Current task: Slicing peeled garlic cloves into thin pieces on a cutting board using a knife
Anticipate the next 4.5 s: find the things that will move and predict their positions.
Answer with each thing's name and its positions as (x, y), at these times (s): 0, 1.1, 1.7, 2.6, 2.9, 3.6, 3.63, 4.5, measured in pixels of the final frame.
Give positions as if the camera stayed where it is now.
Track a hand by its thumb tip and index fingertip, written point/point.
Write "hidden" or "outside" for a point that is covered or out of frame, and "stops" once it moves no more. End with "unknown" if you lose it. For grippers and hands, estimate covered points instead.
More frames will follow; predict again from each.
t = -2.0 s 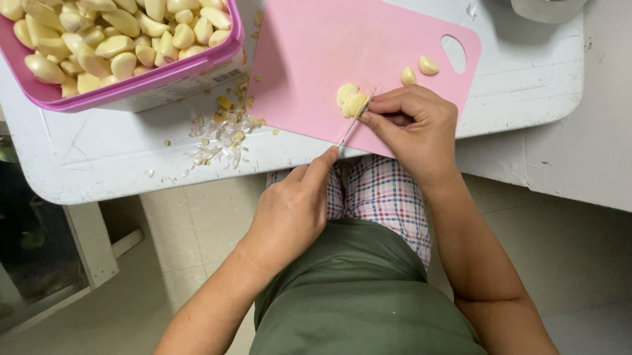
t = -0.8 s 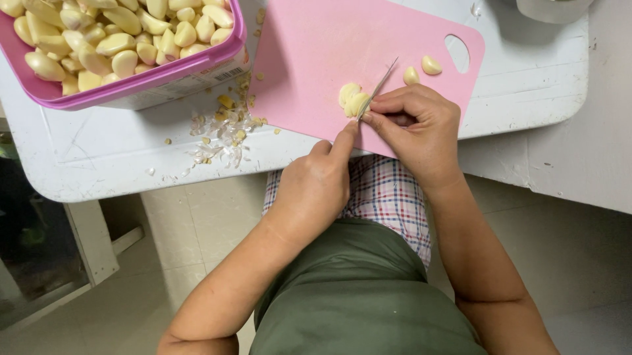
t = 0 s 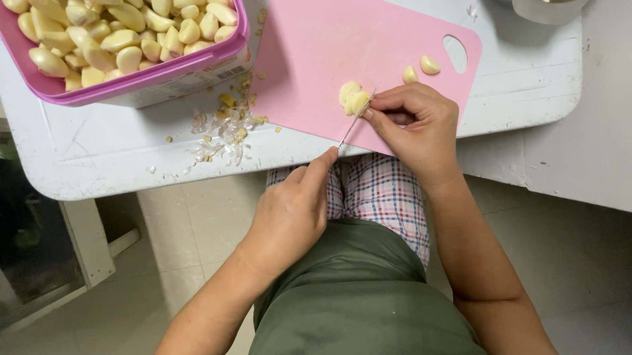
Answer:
small paring knife: (346, 136) (355, 122) (361, 113) (341, 132) (340, 136) (343, 130) stops
partly sliced garlic clove: (364, 108) (366, 109) (367, 108) (367, 112) outside hidden hidden hidden
peeled garlic clove: (410, 75) (410, 75) (410, 75) (410, 75) (410, 75) (403, 71) (403, 73) (361, 112)
left hand: (318, 182)/(334, 151) (331, 168)/(344, 141) (338, 159)/(350, 130) (323, 166)/(335, 140) (312, 164)/(325, 149) (320, 169)/(332, 144) stops
right hand: (365, 110)/(372, 100) (365, 111)/(373, 101) (366, 112)/(372, 100) (361, 120)/(374, 99) (508, 6)/outside (405, 75)/(402, 55) (405, 78)/(403, 59) (370, 113)/(370, 104)

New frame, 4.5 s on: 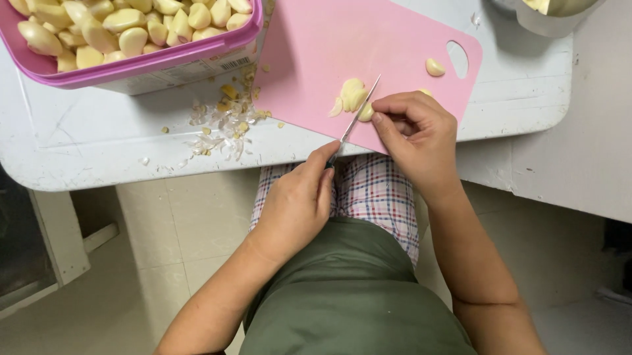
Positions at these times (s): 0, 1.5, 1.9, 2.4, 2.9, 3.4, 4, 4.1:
left hand: (326, 172)/(336, 144) (325, 176)/(340, 148) (324, 179)/(341, 148) (319, 181)/(338, 149) (318, 181)/(339, 146) (321, 178)/(341, 142) (316, 185)/(338, 147) (313, 186)/(337, 150)

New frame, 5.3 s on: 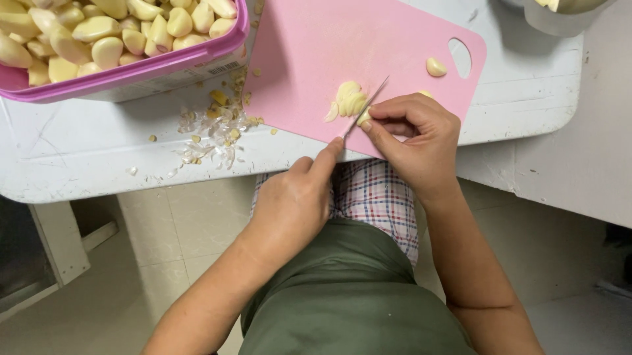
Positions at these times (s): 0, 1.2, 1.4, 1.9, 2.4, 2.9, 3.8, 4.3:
small paring knife: (354, 124) (349, 135) (346, 140) (352, 127) (346, 142) (348, 137) (352, 133) (346, 143)
left hand: (317, 176)/(337, 141) (311, 189)/(335, 153) (308, 193)/(332, 155) (315, 181)/(335, 146) (307, 193)/(330, 159) (309, 191)/(334, 154) (315, 185)/(336, 150) (306, 195)/(330, 158)

